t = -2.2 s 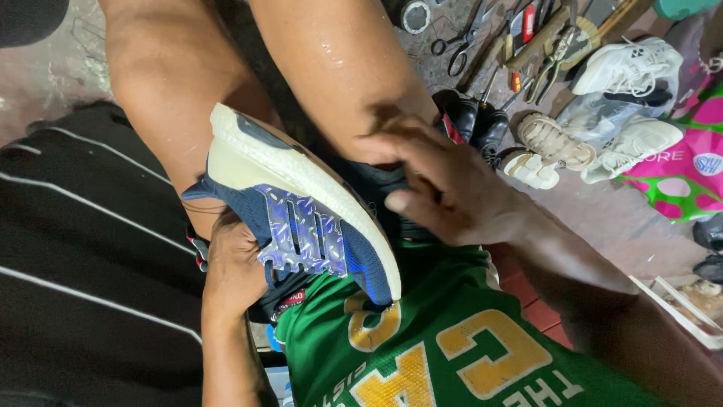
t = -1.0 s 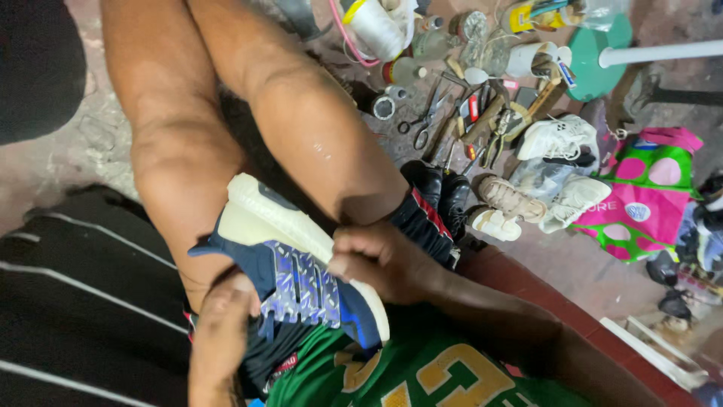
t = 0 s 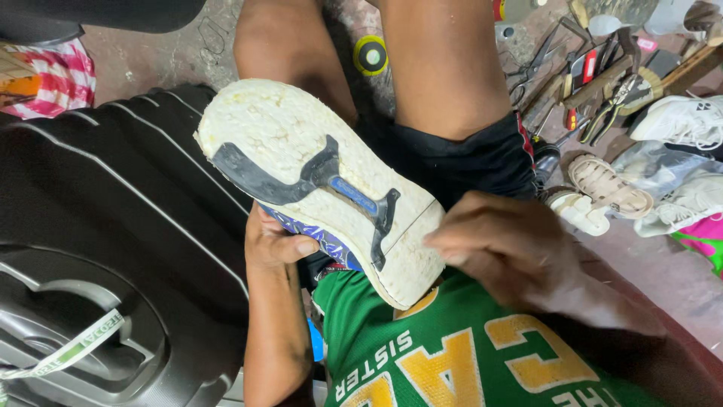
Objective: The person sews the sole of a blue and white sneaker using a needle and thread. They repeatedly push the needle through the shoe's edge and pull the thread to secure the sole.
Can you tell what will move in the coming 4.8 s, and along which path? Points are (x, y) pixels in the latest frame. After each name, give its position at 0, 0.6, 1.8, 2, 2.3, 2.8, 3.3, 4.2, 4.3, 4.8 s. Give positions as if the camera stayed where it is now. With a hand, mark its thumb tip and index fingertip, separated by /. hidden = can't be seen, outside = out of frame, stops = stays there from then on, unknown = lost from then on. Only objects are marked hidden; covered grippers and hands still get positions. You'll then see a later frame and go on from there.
blue and white sneaker: (320, 192) (316, 185) (348, 163) (345, 163) (361, 170) (357, 175) (356, 175) (355, 171) (354, 170) (362, 172)
sewing awl needle: (441, 201) (384, 240) hidden hidden (434, 178) (421, 180) (411, 176) (402, 176) (400, 176) (438, 171)
black thread: (409, 226) (409, 226) (409, 226) (409, 226) (268, 133) (280, 126) (274, 124) (273, 125) (273, 126) (285, 143)
left hand: (313, 243)/(305, 165) (314, 242)/(300, 163) (366, 205)/(359, 179) (361, 205)/(355, 182) (298, 169)/(316, 164) (355, 192)/(357, 158) (355, 194)/(351, 166) (353, 196)/(350, 167) (353, 195)/(351, 167) (356, 191)/(356, 160)
right hand: (451, 244)/(437, 228) (419, 249)/(393, 235) (416, 190)/(413, 189) (415, 192)/(411, 190) (446, 180)/(425, 176) (441, 181)/(421, 174) (424, 175)/(417, 176) (412, 177)/(407, 171) (409, 174)/(408, 170) (416, 181)/(424, 180)

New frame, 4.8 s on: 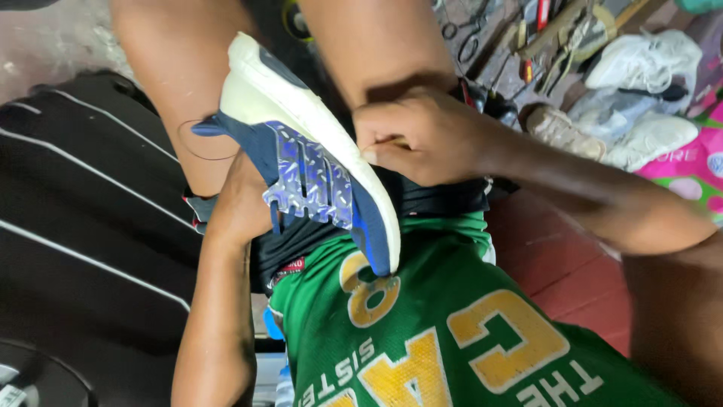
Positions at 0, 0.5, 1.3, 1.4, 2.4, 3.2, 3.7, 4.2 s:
blue and white sneaker: (307, 156) (329, 148) (335, 149) (326, 155) (305, 156) (300, 159) (313, 160) (321, 162)
black thread: (184, 141) (177, 139) (161, 142) (171, 139) (190, 138) (185, 147) (191, 144) (185, 151)
left hand: (307, 178)/(300, 143) (141, 182)/(133, 181) (213, 161)/(225, 166) (233, 151)/(249, 156) (305, 165)/(307, 166) (301, 169)/(306, 169) (310, 180)/(315, 174) (309, 178)/(320, 173)
right hand: (368, 157)/(376, 155) (384, 144)/(382, 146) (393, 145)/(386, 146) (387, 147)/(379, 150) (373, 167)/(365, 164) (368, 168)/(363, 162) (374, 181)/(381, 163) (377, 173)/(413, 159)

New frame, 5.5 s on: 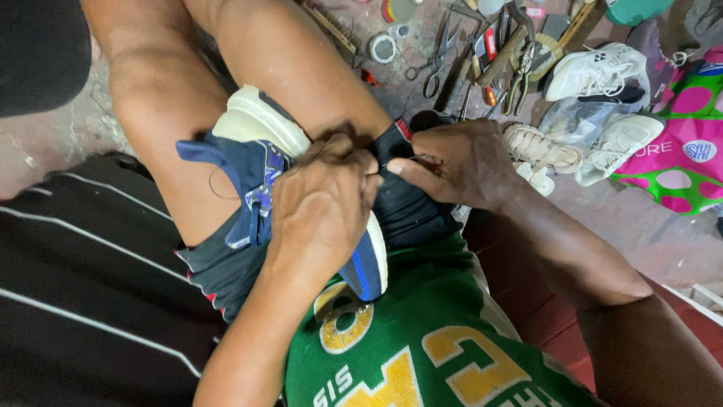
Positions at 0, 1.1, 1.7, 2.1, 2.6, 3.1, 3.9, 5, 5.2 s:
blue and white sneaker: (275, 181) (250, 179) (247, 177) (246, 179) (290, 187) (294, 205) (287, 207) (311, 194) (309, 200)
sewing awl needle: (395, 167) (390, 166) (382, 175) (377, 180) (372, 187) (360, 193) (350, 184) (367, 170) (363, 177)
black thread: (378, 170) (346, 173) hidden hidden hidden (354, 188) (339, 186) (352, 175) (351, 179)
left hand: (376, 181)/(366, 162) (325, 229)/(316, 155) (343, 244)/(301, 130) (345, 229)/(300, 114) (279, 200)/(271, 163) (262, 213)/(270, 207) (217, 221)/(212, 254) (222, 221)/(225, 237) (208, 220)/(226, 225)
right hand: (393, 168)/(432, 165) (364, 196)/(369, 195) (554, 65)/(546, 53) (449, 156)/(435, 152) (363, 199)/(342, 164) (330, 230)/(322, 174) (337, 222)/(319, 166) (356, 204)/(336, 155) (349, 207)/(331, 159)

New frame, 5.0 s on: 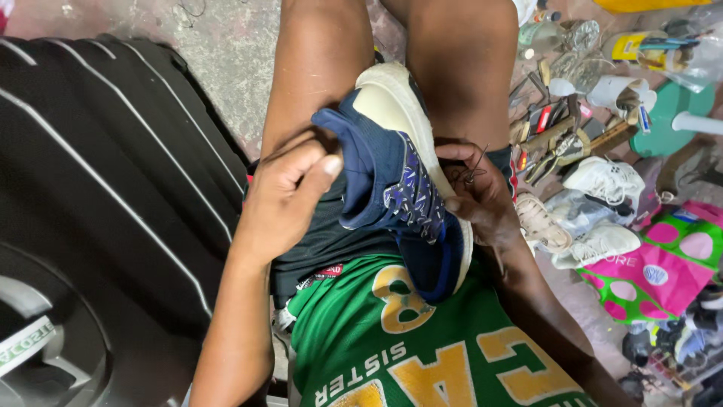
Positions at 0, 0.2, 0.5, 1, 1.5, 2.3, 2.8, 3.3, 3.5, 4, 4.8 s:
blue and white sneaker: (401, 175) (402, 180) (369, 181) (374, 174) (366, 179) (365, 172) (369, 171) (367, 173) (373, 177) (378, 175) (329, 172)
sewing awl needle: (469, 179) (468, 183) (445, 188) (447, 180) (435, 187) (438, 185) (443, 186) (456, 176) (461, 172) (476, 159) (433, 194)
black thread: (465, 177) (470, 180) (420, 167) (319, 142) (337, 125) (375, 104) (345, 106) (344, 112) (350, 112) (518, 114) (518, 114)
left hand: (339, 161)/(326, 177) (328, 154)/(335, 166) (305, 182)/(278, 194) (250, 138)/(226, 122) (354, 197)/(356, 178) (346, 193)/(336, 180) (320, 169)/(298, 189) (337, 176)/(350, 173) (355, 187)/(351, 188) (334, 183)/(345, 171) (313, 217)/(312, 137)
right hand: (447, 204)/(439, 151) (445, 204)/(438, 153) (413, 211)/(412, 157) (420, 205)/(412, 152) (410, 209)/(405, 151) (412, 212)/(420, 182) (420, 210)/(421, 189) (467, 184)/(471, 185) (458, 177)/(457, 190) (449, 167)/(456, 191) (459, 225)/(445, 208)

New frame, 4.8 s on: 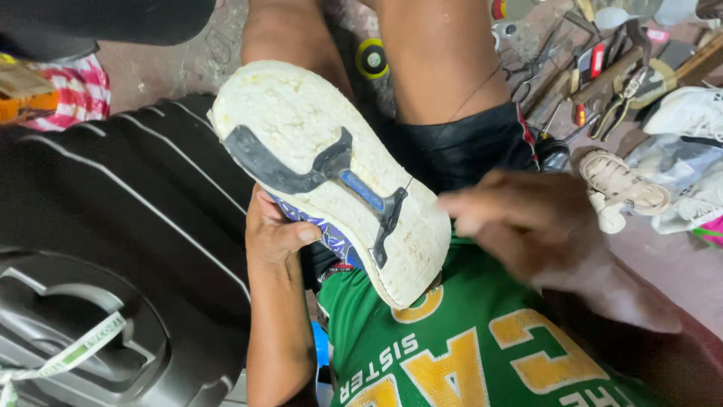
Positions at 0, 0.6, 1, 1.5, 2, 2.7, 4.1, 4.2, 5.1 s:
blue and white sneaker: (328, 187) (334, 181) (343, 180) (357, 169) (359, 171) (361, 174) (367, 168) (368, 171) (434, 170)
sewing awl needle: (425, 191) (389, 228) (393, 222) hidden hidden (458, 173) (433, 153) (448, 155) hidden
left hand: (316, 231)/(309, 157) (331, 228)/(328, 174) (336, 223)/(337, 179) (360, 216)/(355, 187) (378, 222)/(372, 189) (354, 197)/(362, 173) (365, 186)/(366, 151) (361, 184)/(360, 151) (145, 188)/(124, 170)
right hand: (462, 217)/(444, 202) (436, 232)/(404, 219) (442, 226)/(405, 209) (445, 203)/(420, 186) (425, 186)/(414, 184) (444, 177)/(431, 176) (415, 156)/(418, 156) (421, 160)/(424, 161) (475, 162)/(467, 160)

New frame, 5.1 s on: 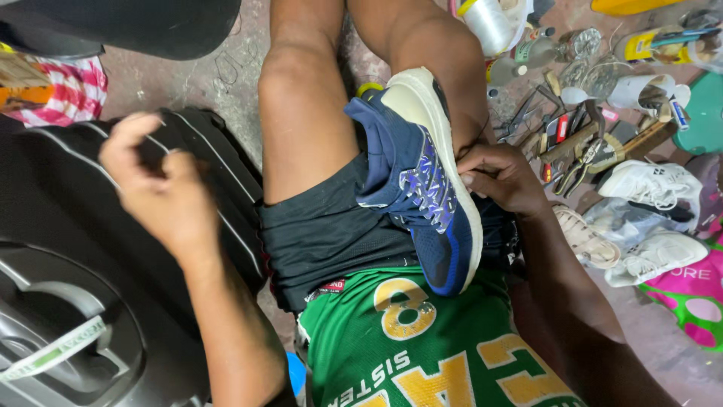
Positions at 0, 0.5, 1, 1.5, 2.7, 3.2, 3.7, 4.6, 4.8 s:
blue and white sneaker: (427, 181) (424, 188) (414, 187) (401, 193) (388, 186) (391, 186) (401, 188) (405, 149) (403, 146)
sewing awl needle: hidden hidden hidden hidden hidden hidden hidden (493, 187) (514, 191)
black thread: hidden hidden hidden hidden (472, 126) (470, 130) (479, 146) (496, 177) (496, 176)
left hand: (182, 141)/(172, 119) (385, 182)/(384, 180) (347, 151)/(362, 160) (378, 182)/(385, 192) (375, 191)/(379, 194) (378, 187)/(383, 190) (378, 181)/(387, 180) (490, 177)/(489, 167) (478, 173)/(474, 167)
right hand: (462, 176)/(456, 174) (463, 179)/(455, 175) (458, 181)/(447, 180) (448, 190)/(441, 188) (442, 189)/(440, 185) (433, 195)/(455, 193) (466, 200)/(498, 198) (484, 189)/(525, 201) (484, 181)/(520, 197)

